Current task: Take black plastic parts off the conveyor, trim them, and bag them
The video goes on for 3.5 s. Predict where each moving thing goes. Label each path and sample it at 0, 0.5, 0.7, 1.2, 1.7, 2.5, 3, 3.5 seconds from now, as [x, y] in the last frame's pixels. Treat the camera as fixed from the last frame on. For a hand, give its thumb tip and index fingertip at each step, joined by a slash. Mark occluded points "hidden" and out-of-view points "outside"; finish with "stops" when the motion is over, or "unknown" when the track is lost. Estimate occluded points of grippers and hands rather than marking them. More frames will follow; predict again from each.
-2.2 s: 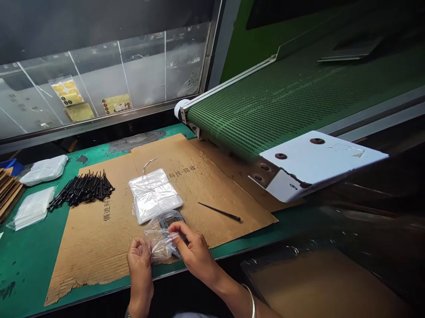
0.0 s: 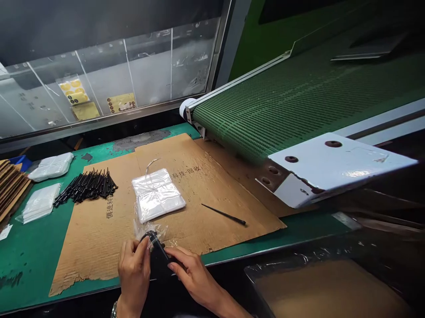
black plastic part: [158, 256] [151, 244] [148, 245] [150, 247] [135, 243] [153, 262] [136, 248] [130, 243]
clear plastic bag: [150, 237] [161, 246] [161, 248] [160, 263] [145, 257] [153, 266] [139, 253] [138, 248]
left hand: [149, 248]/[150, 238] [184, 278]/[188, 267] [191, 286]/[197, 278] [135, 246]/[143, 234] [130, 243]/[132, 239] [131, 254]/[137, 249] [125, 244]/[130, 236] [119, 242]/[123, 233]
right hand: [170, 263]/[162, 257] [171, 243]/[174, 225] [166, 244]/[169, 222] [166, 246]/[168, 243] [176, 272]/[176, 282] [160, 249]/[160, 229] [146, 269]/[149, 233] [164, 244]/[169, 253]

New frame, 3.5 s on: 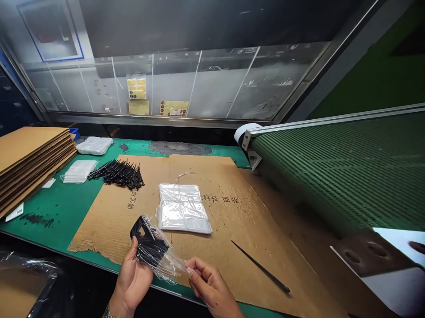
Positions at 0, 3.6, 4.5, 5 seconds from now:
black plastic part: outside outside outside [259, 266]

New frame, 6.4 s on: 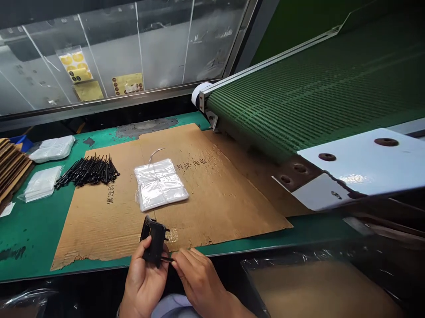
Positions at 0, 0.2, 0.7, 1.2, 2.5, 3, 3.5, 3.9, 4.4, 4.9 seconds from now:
black plastic part: [154, 241] [153, 242] [155, 243] [155, 244] [159, 265] [167, 274] [165, 270] [164, 273] [167, 295] [169, 310]
thin black trimming tool: [169, 259] [167, 266] [175, 262] [170, 267] [177, 263] [183, 259] [179, 282] [177, 264] [176, 258] [174, 281]
left hand: [152, 239]/[153, 235] [150, 238]/[154, 236] [151, 241]/[151, 237] [152, 241]/[156, 240] [162, 252]/[157, 228] [169, 261]/[169, 235] [168, 255]/[167, 237] [166, 257]/[163, 234] [161, 275]/[164, 257] [159, 290]/[164, 270]
right hand: [177, 260]/[174, 271] [173, 263]/[174, 277] [186, 263]/[177, 270] [177, 266]/[177, 280] [189, 263]/[196, 282] [183, 275]/[197, 288] [191, 280]/[198, 297] [188, 266]/[194, 288] [187, 257]/[198, 278] [185, 276]/[194, 295]

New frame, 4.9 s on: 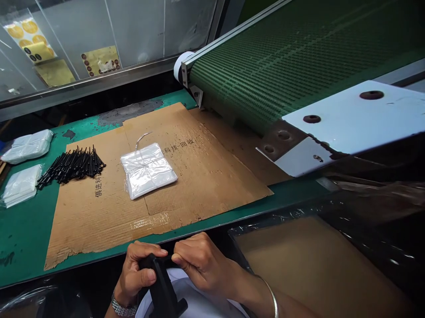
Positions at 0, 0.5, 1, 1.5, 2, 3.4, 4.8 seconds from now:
black plastic part: [163, 287] [157, 280] [166, 241] [154, 261] [153, 261] [156, 275] [160, 214]
thin black trimming tool: [169, 259] [179, 312] [173, 276] [168, 245] [163, 271] [169, 246] [213, 186]
left hand: [151, 272]/[156, 253] [145, 262]/[155, 246] [149, 232]/[129, 207] [147, 233]/[148, 216] [150, 235]/[153, 223] [147, 246]/[154, 224] [160, 238]/[168, 234]
right hand: [174, 257]/[185, 271] [187, 300]/[202, 302] [174, 250]/[182, 259] [181, 252]/[181, 260] [169, 264]/[181, 268] [175, 240]/[182, 253] [161, 199]/[157, 202]

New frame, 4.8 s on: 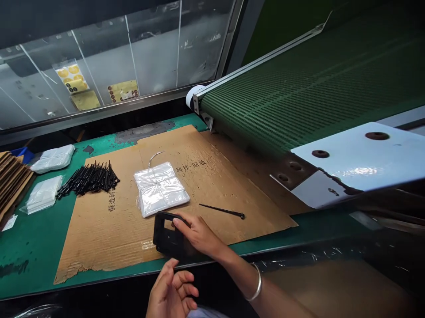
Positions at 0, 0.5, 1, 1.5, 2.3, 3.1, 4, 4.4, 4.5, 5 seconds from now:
black plastic part: [174, 236] [180, 235] [180, 235] [180, 235] [180, 235] [180, 235] [180, 235] [180, 235] [182, 233] [215, 227]
clear plastic bag: hidden hidden [156, 194] [151, 216] [170, 262] [197, 244] [165, 250] [149, 240] [146, 240] [155, 239]
right hand: [174, 221]/[168, 223] [151, 209]/[150, 200] [149, 189]/[153, 193] [140, 197]/[145, 204] [177, 252]/[187, 259] [177, 276]/[191, 287] [177, 246]/[178, 254] [183, 240]/[182, 235] [184, 232]/[190, 231] [206, 240]/[202, 240]

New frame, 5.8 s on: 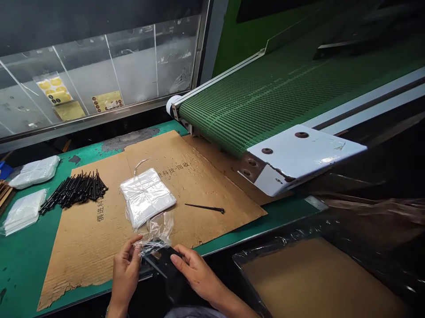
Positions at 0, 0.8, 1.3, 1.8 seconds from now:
black plastic part: [167, 268] [155, 235] [156, 238] [137, 246]
clear plastic bag: [157, 236] [157, 233] [168, 255] [148, 258]
left hand: [142, 245]/[144, 237] [167, 264]/[173, 254] [160, 287]/[150, 255] [137, 242]/[134, 238]
right hand: [169, 254]/[172, 265] [171, 240]/[173, 229] [169, 242]/[172, 236] [174, 263]/[176, 277]

